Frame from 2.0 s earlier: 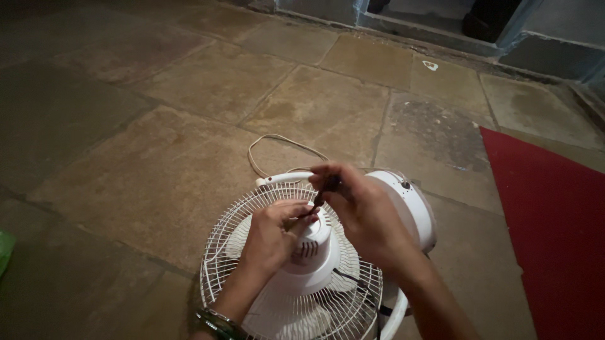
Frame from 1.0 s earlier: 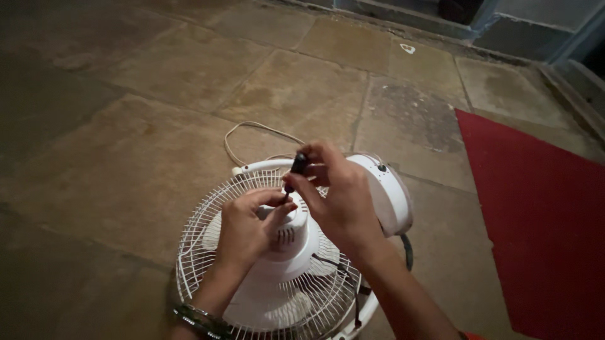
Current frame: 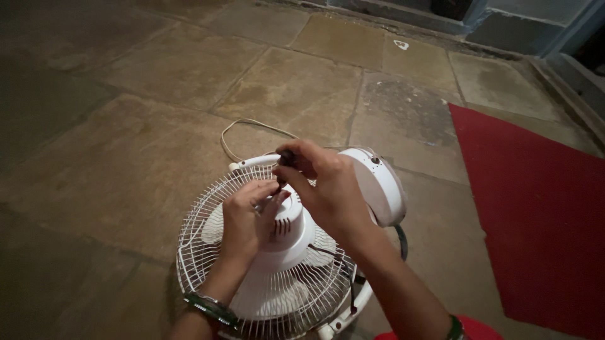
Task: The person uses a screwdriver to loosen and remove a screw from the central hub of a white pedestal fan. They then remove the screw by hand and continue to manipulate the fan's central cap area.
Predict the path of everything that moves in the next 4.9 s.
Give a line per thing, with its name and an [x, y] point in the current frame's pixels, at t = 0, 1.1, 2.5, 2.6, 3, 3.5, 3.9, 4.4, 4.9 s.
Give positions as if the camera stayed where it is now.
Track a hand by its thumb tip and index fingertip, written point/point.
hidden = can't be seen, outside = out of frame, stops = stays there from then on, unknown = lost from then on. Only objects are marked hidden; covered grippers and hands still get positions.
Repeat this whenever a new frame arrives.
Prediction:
right hand: [280, 171]/[284, 151] [280, 163]/[285, 142] [279, 162]/[284, 134] [278, 160]/[286, 133] [283, 164]/[289, 138] [287, 167]/[289, 138] [281, 172]/[285, 142] [276, 172]/[280, 143] [281, 170]/[287, 136]

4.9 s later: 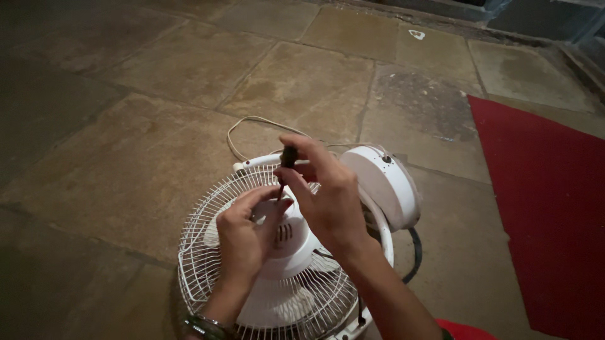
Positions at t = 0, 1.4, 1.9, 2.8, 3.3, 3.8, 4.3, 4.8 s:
right hand: [281, 172]/[286, 136] [275, 176]/[285, 144] [274, 175]/[278, 147] [290, 171]/[286, 129] [286, 175]/[284, 136] [278, 181]/[277, 148] [279, 178]/[280, 144] [283, 173]/[291, 143]

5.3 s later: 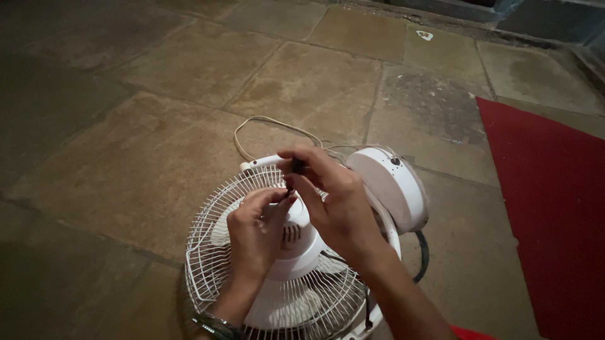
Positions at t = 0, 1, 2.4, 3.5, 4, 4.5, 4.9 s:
right hand: [292, 179]/[285, 153] [290, 174]/[302, 143] [286, 182]/[284, 154] [290, 180]/[283, 150] [288, 184]/[279, 147] [284, 178]/[286, 157] [291, 179]/[287, 142]

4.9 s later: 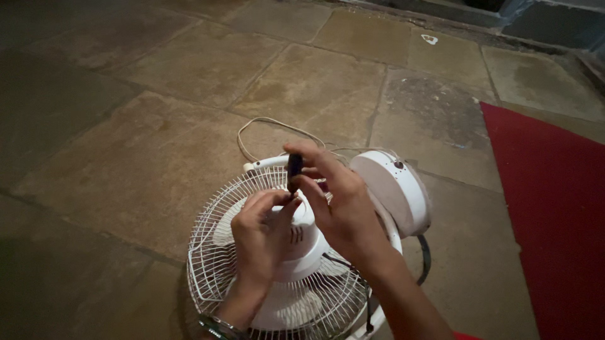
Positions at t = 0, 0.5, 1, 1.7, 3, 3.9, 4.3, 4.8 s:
black-handled screwdriver: [294, 173] [306, 175] [300, 174] [308, 180] [301, 179] [299, 169] [303, 178] [303, 174]
right hand: [296, 181]/[292, 145] [301, 184]/[293, 147] [293, 180]/[305, 157] [290, 186]/[300, 152] [289, 187]/[292, 151] [302, 177]/[298, 141] [290, 184]/[301, 144] [292, 181]/[304, 163]

